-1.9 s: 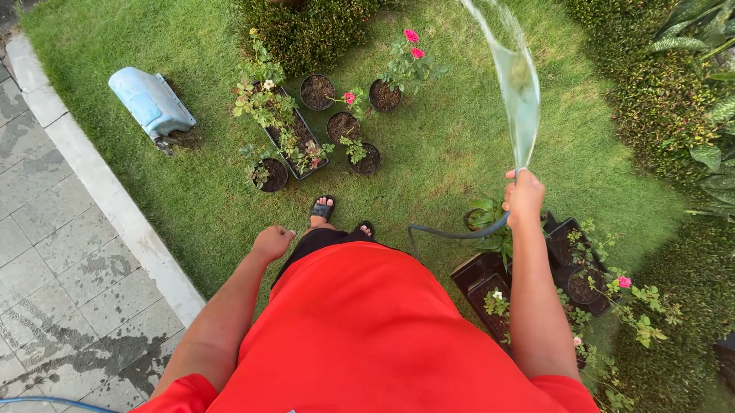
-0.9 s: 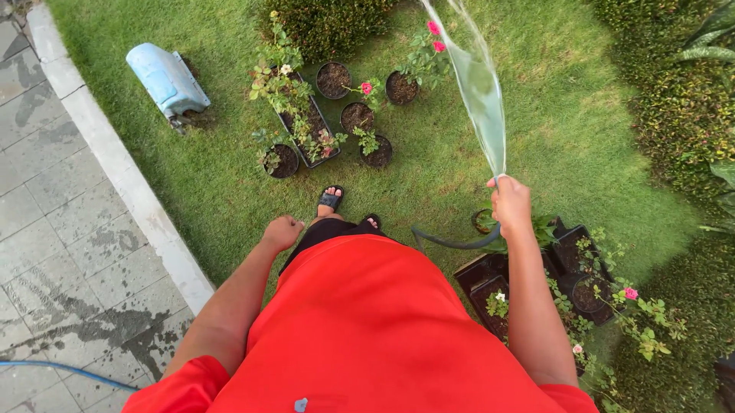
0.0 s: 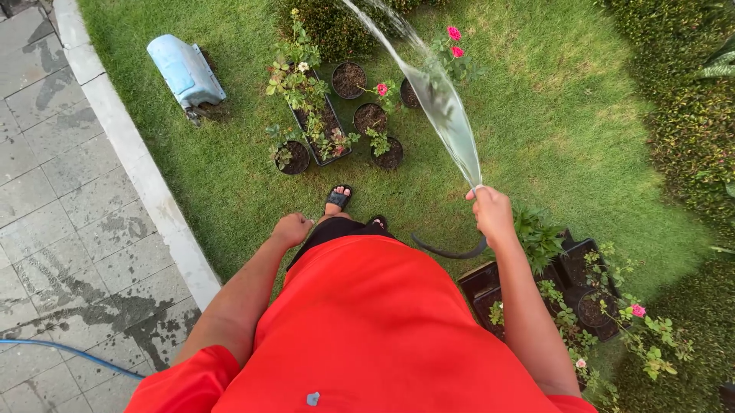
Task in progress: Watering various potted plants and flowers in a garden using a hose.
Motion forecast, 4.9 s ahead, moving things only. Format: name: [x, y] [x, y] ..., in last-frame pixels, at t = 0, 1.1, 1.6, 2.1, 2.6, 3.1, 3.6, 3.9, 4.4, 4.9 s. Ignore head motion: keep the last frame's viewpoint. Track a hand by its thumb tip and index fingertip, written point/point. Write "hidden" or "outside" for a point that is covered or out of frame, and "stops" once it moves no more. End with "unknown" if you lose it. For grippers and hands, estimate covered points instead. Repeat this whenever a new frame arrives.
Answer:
blue garden hose: [459, 256] [450, 244] [460, 264] [465, 273] [472, 268] [483, 259] [482, 267] [481, 268] [493, 258] [477, 272]
right hand: [479, 189]/[469, 198] [458, 176]/[449, 185] [475, 198]/[466, 208] [480, 210]/[471, 220] [503, 203]/[492, 212] [531, 194]/[517, 201] [535, 210]/[522, 216] [540, 212]/[525, 216] [558, 208]/[543, 210] [532, 219]/[520, 223]

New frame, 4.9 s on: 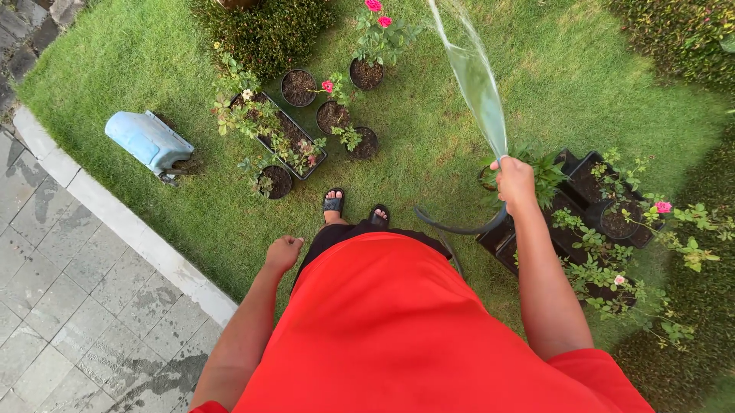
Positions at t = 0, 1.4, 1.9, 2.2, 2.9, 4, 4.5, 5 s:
blue garden hose: [471, 231] [461, 232] [466, 250] [474, 262] [474, 272] [467, 264] [470, 249] [468, 244]
right hand: [504, 159]/[495, 167] [506, 170]/[493, 174] [506, 189]/[494, 195] [489, 198]/[481, 206] [480, 210]/[474, 219] [493, 205]/[483, 211] [518, 200]/[507, 202] [516, 193]/[504, 195]

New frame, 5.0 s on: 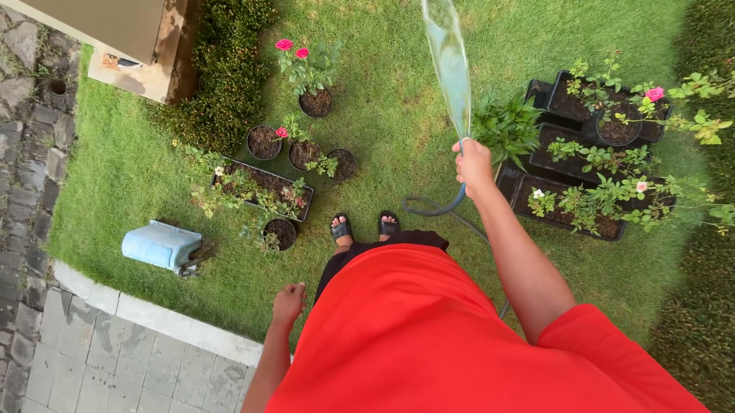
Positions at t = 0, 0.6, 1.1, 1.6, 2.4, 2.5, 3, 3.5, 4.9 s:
blue garden hose: [443, 210] [446, 207] [449, 201] [441, 193] [430, 198] [425, 199] [384, 186] [360, 187] [386, 195]
left hand: [304, 284]/[304, 291] [304, 284]/[304, 290] [303, 283]/[304, 290] [302, 279]/[302, 285] [300, 265]/[298, 270] [303, 250]/[301, 251] [391, 162]/[385, 161] [381, 146]/[378, 144] [380, 110]/[385, 126]
right hand: [464, 142]/[455, 149] [477, 137]/[466, 144] [482, 130]/[472, 136] [473, 117]/[463, 124] [453, 127]/[443, 135] [446, 129]/[437, 136] [405, 128]/[392, 135] [393, 91]/[382, 97] [475, 368]/[491, 345]

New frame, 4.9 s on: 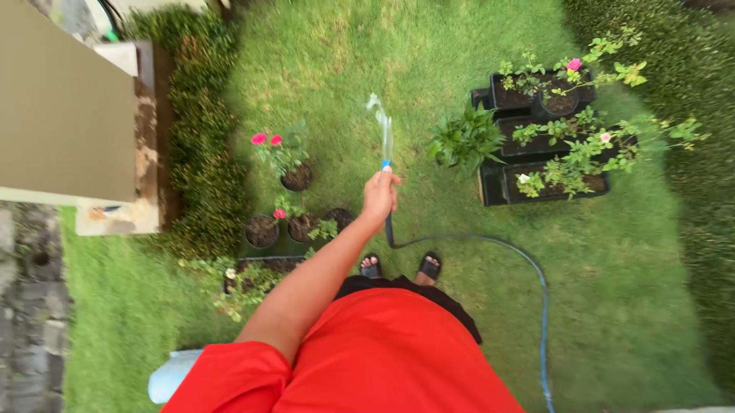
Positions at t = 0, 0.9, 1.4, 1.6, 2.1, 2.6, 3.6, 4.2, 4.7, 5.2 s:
blue garden hose: [419, 240] [424, 223] [430, 222] [428, 218] [434, 216] [451, 211] [492, 204] [463, 195] [445, 203] [416, 199]
left hand: [389, 170]/[397, 182] [383, 129]/[394, 138] [387, 142]/[394, 150] [379, 138]/[388, 146] [385, 123]/[392, 132] [420, 103]/[426, 113] [491, 74]/[497, 88] [404, 68]/[413, 78] [389, 64]/[398, 74] [329, 78]/[340, 82]

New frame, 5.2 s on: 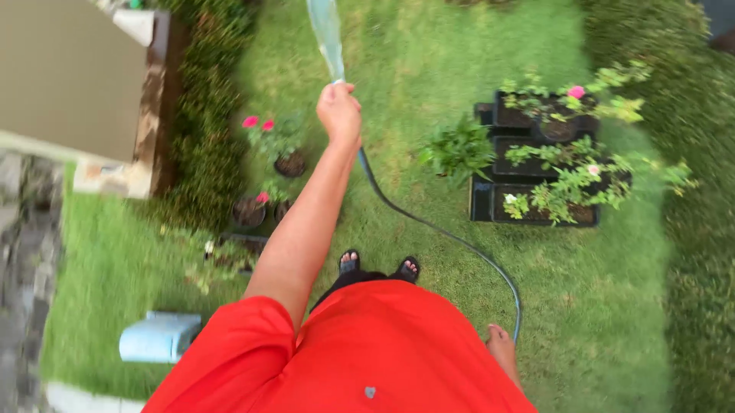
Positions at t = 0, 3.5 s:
blue garden hose: [408, 215] [301, 199]
left hand: [338, 84]/[348, 90] [252, 24]/[267, 36]

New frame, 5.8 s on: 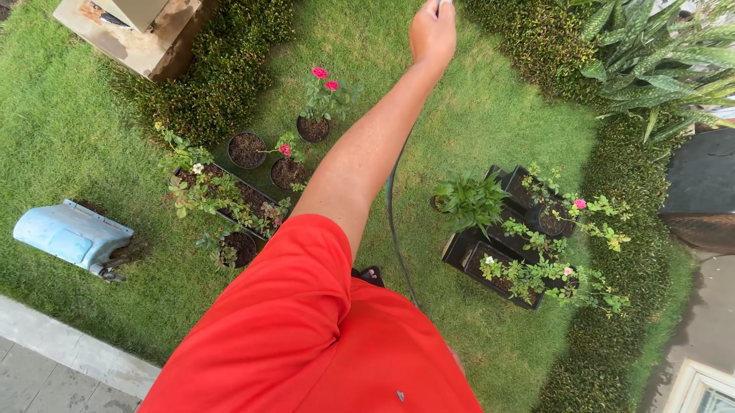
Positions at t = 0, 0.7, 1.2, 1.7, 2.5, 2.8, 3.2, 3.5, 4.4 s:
blue garden hose: [390, 212] [384, 231] [387, 249] [400, 271] [451, 244] [444, 246] [439, 251] [448, 241] [466, 206]
left hand: outside/[446, 24] [422, 59]/[426, 71] [422, 96]/[430, 105] [447, 151]/[457, 158] [435, 250]/[432, 229] [436, 265]/[432, 260] [415, 271]/[411, 254] [342, 277]/[332, 278] [316, 348]/[319, 360]

